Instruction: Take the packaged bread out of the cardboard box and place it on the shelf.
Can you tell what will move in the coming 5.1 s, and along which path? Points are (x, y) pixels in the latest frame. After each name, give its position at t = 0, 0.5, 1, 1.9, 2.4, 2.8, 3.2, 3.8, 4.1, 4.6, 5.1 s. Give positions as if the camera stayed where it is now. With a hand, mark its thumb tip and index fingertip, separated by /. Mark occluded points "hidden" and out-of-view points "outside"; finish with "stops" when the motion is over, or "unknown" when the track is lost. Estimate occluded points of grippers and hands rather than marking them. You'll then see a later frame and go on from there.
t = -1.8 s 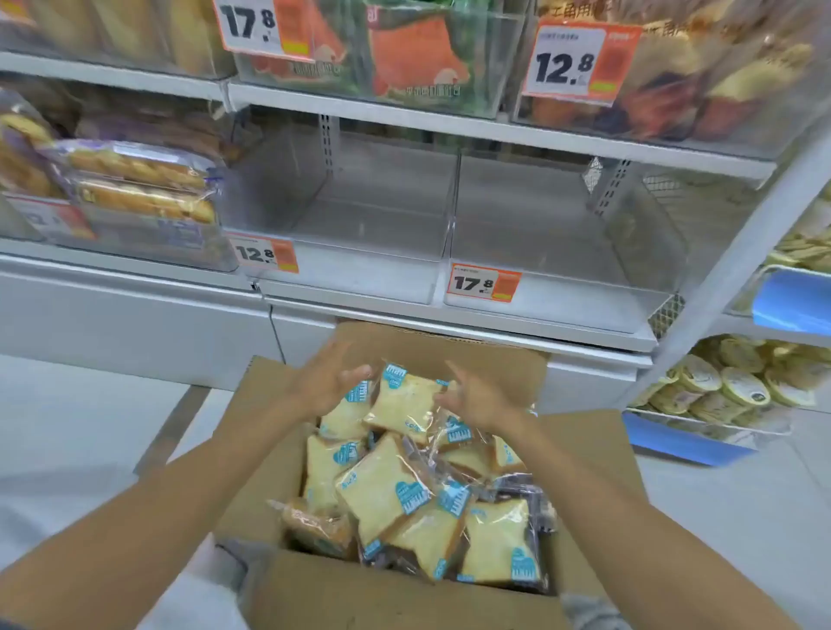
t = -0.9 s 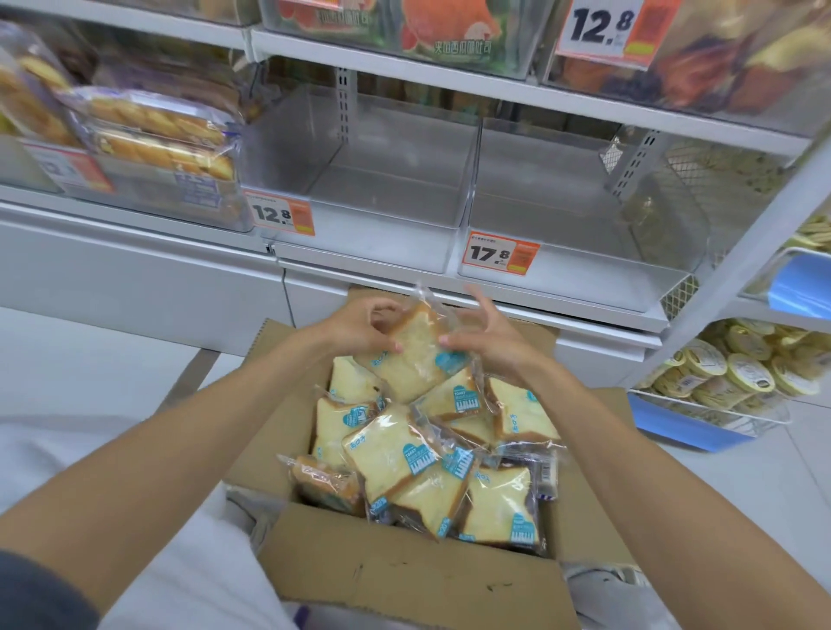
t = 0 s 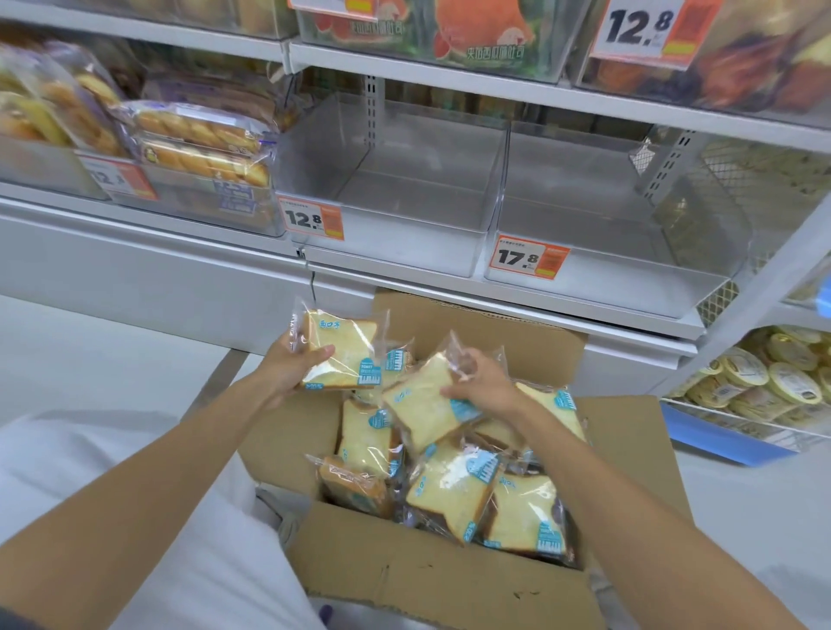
packaged toast slice: (341, 351) (416, 352) (390, 206) (365, 129) (365, 127) (374, 129) stops
packaged toast slice: (431, 400) (418, 313) (395, 167) (363, 162) (365, 162) (366, 152) stops
packaged toast slice: (473, 394) (473, 394) (473, 394) (473, 394) (473, 394) (473, 394) (473, 394) (456, 352) (402, 366) (372, 351) (387, 280)
packaged toast slice: (454, 487) (454, 487) (454, 487) (454, 487) (454, 487) (454, 487) (454, 487) (454, 487) (454, 487) (454, 334) (388, 230)
left hand: (335, 351)/(326, 335) (416, 312)/(401, 306) (320, 138)/(320, 154) (286, 158)/(288, 155) (288, 159)/(289, 156) (363, 192)/(364, 189) (396, 335)/(393, 335) (444, 341)/(416, 347) (386, 353)/(386, 352) (358, 329)/(345, 326) (379, 227)/(375, 230)
right hand: (440, 397)/(449, 369) (434, 315)/(461, 304) (394, 167)/(406, 174) (374, 183)/(391, 123) (382, 188)/(383, 128) (414, 193)/(417, 168) (500, 361)/(503, 342) (479, 342)/(508, 295) (453, 420)/(474, 386) (477, 333)/(479, 330) (411, 228)/(431, 239)

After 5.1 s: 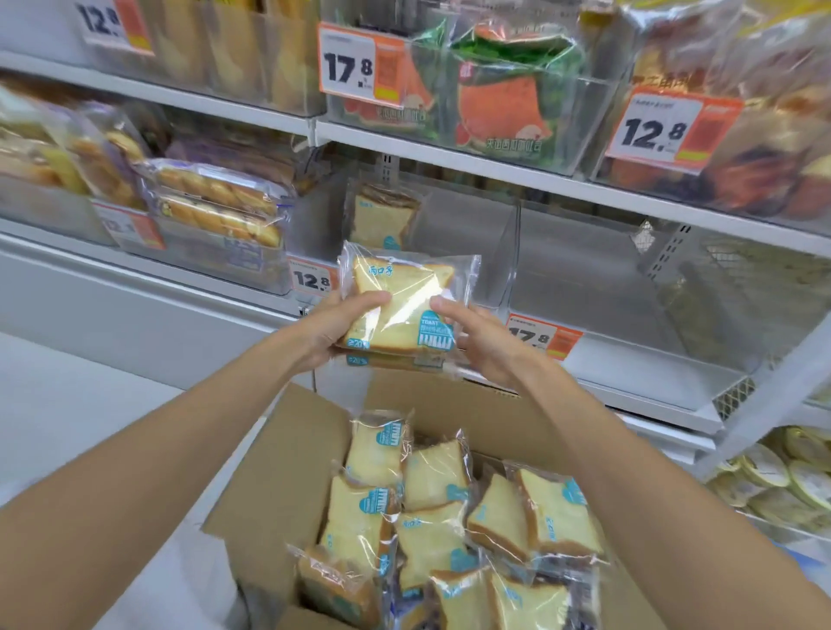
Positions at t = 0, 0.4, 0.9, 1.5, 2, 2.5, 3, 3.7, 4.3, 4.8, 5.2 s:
packaged toast slice: (393, 353) (388, 253) (368, 224) (365, 217) (372, 221) (372, 221) (372, 221) (372, 221) (372, 221) (372, 221) hidden
packaged toast slice: (400, 305) (390, 216) (358, 251) (359, 245) (363, 246) (363, 246) (363, 246) (363, 246) (363, 246) (363, 246) hidden
packaged toast slice: (436, 474) (436, 474) (436, 474) (436, 474) (436, 474) (432, 476) (429, 403) (429, 452) (396, 437) (392, 367) (368, 259)
packaged toast slice: (561, 516) (561, 516) (561, 516) (561, 516) (561, 516) (561, 516) (561, 516) (526, 512) (488, 434) (410, 337) (375, 221)
left hand: (389, 298)/(384, 298) (313, 227)/(292, 203) (302, 239)/(289, 204) (303, 238)/(288, 206) (400, 399)/(401, 386) (369, 427)/(362, 420) (425, 404)/(386, 377) (437, 452)/(419, 437) (398, 413)/(369, 422) (392, 333)/(384, 326) (350, 214)/(333, 194)
right hand: (423, 304)/(440, 309) (396, 222)/(406, 227) (359, 248)/(393, 230) (370, 251)/(384, 205) (500, 407)/(492, 403) (451, 453)/(451, 445) (476, 385)/(469, 389) (537, 504)/(529, 467) (505, 447)/(527, 438) (422, 327)/(455, 317) (375, 222)/(423, 213)

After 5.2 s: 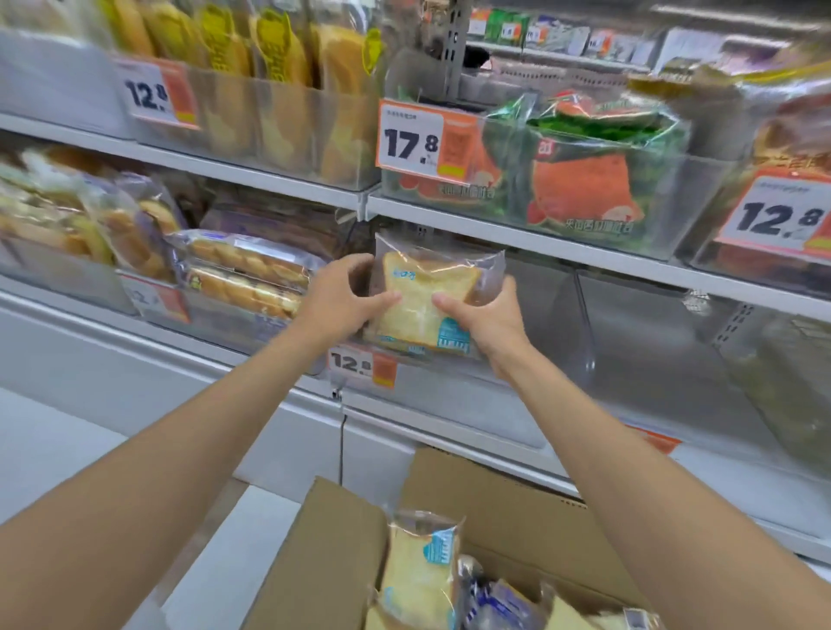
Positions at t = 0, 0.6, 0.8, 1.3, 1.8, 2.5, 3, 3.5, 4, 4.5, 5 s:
packaged toast slice: (415, 340) (396, 306) (391, 305) (393, 302) (404, 304) stops
packaged toast slice: (428, 301) (396, 339) (381, 336) (381, 338) (404, 361) stops
packaged toast slice: (569, 617) (569, 617) (569, 617) (569, 617) (569, 617) outside (501, 581) (410, 559) (424, 420) (406, 318) (410, 318)
packaged toast slice: outside outside outside outside outside outside outside outside (521, 437) (502, 338) (502, 341)
left hand: (401, 294)/(380, 269) (336, 318)/(325, 300) (336, 320)/(325, 301) (334, 319)/(326, 300) (376, 355)/(373, 346) (469, 589)/(471, 585) (503, 560)/(459, 533) (401, 509)/(384, 509) (411, 381)/(405, 370) (390, 307)/(391, 300) (391, 306)/(382, 285)
right hand: (429, 302)/(476, 288) (413, 356)/(418, 310) (393, 349)/(407, 313) (384, 335)/(394, 296) (451, 328)/(450, 322) outside/(574, 609) (554, 576)/(550, 566) outside/(516, 628) (536, 442)/(532, 383) (528, 345)/(535, 324) (509, 342)/(532, 332)

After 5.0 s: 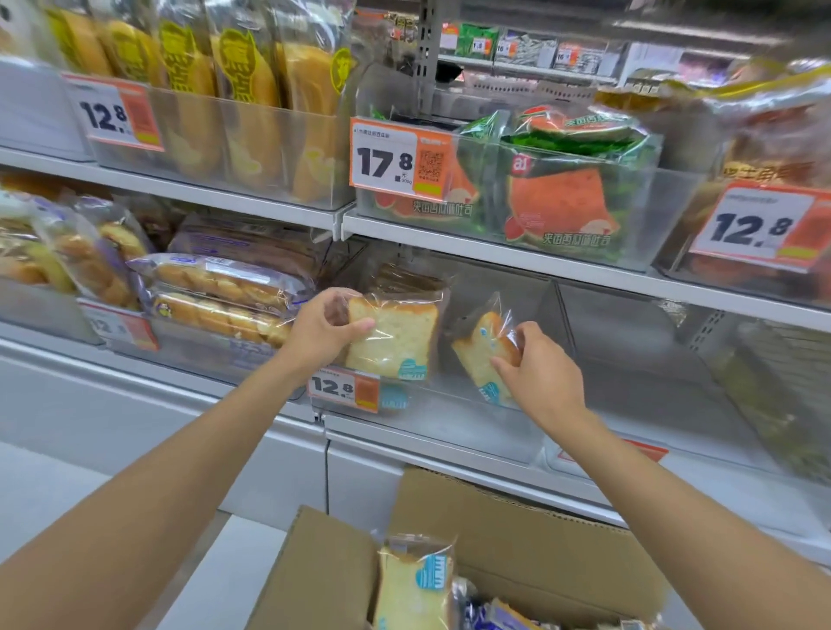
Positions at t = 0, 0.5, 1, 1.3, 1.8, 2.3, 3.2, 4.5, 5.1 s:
packaged toast slice: (392, 338) (409, 354) (394, 345) (399, 343) (396, 345) (398, 344) (379, 339) stops
packaged toast slice: (487, 357) (480, 360) (479, 361) (480, 359) (481, 329) (475, 319) (482, 310) stops
packaged toast slice: outside outside outside outside outside outside outside outside (593, 622)
left hand: (372, 326)/(362, 304) (427, 340)/(429, 309) (406, 361)/(413, 337) (414, 319)/(411, 310) (421, 319)/(415, 291) (421, 319)/(416, 292) (489, 545)/(483, 551) outside/(572, 600) (573, 612)/outside
right hand: (493, 358)/(517, 347) (488, 363)/(506, 343) (486, 364)/(502, 345) (486, 356)/(504, 341) (481, 324)/(480, 292) (470, 320)/(480, 285) (611, 593)/(603, 594) (623, 565)/(620, 575) (609, 609)/(605, 605)

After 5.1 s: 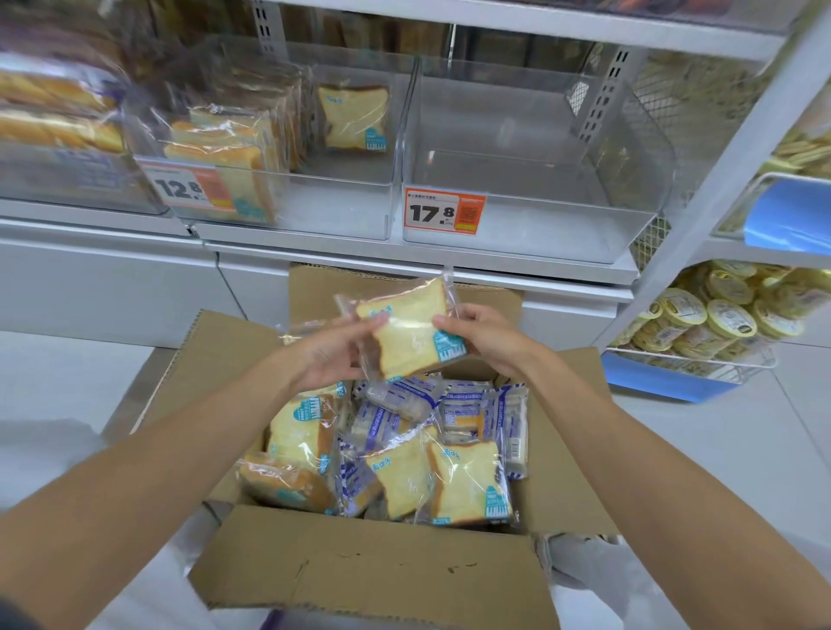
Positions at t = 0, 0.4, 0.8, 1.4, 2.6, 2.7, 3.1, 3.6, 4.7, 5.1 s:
packaged toast slice: (410, 330) (325, 355) (315, 326) (283, 227) (337, 143) (351, 151) (358, 170) (331, 112) hidden hidden
packaged toast slice: (403, 474) (403, 478) (376, 345) (301, 206) (314, 135) (322, 139) (322, 164) (342, 159) (337, 142) (328, 143)
left hand: (392, 324)/(381, 341) (309, 343)/(311, 346) (310, 304)/(310, 309) (312, 218)/(288, 145) (241, 118)/(253, 109) (241, 118)/(250, 107) (243, 121)/(249, 109) (239, 117)/(250, 105) (239, 117)/(251, 106) (251, 123)/(247, 102)
right hand: (433, 326)/(437, 329) (392, 459)/(390, 442) (389, 331)/(384, 318) (319, 224)/(326, 180) (325, 143)/(345, 129) (335, 150)/(356, 137) (330, 179)/(346, 122) (343, 181)/(337, 86) (331, 172)/(324, 77) (319, 156)/(312, 78)

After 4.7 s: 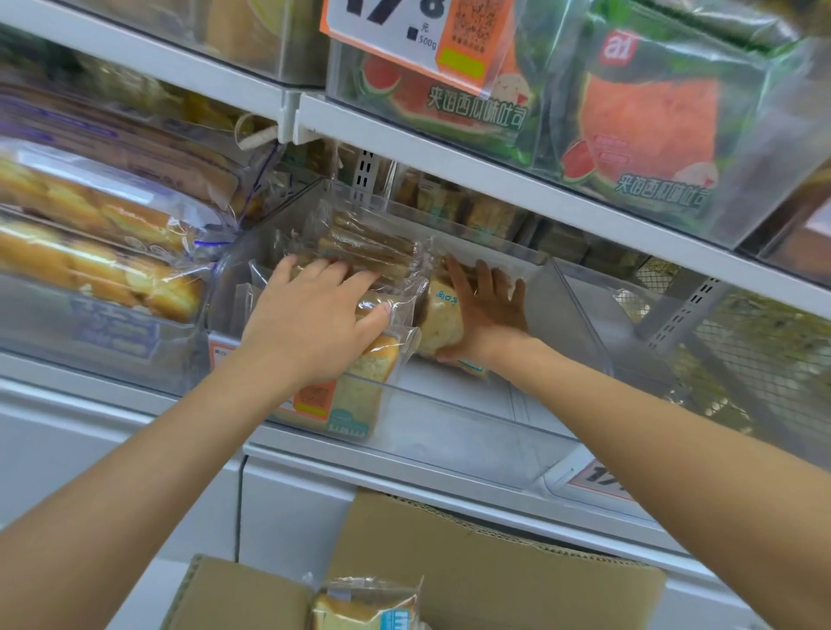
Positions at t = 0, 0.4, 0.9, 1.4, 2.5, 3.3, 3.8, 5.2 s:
packaged toast slice: (451, 325) (457, 334) (485, 347) (485, 347) (485, 347) hidden hidden hidden
packaged toast slice: (364, 611) (364, 611) (364, 611) (385, 599) (353, 604) (517, 338) (457, 317) (491, 336)
packaged toast slice: outside outside outside outside (483, 615) (588, 442) (456, 372) (475, 385)
left hand: (385, 303)/(375, 275) (387, 305)/(373, 271) (361, 628)/outside outside/(300, 616) (354, 599)/(349, 584) (533, 517)/(465, 273) (388, 325)/(375, 288) outside
right hand: (433, 356)/(453, 254) (441, 347)/(456, 260) outside/(474, 593) outside/(435, 606) (526, 619)/(515, 585) (594, 481)/(601, 357) (457, 390)/(459, 314) outside

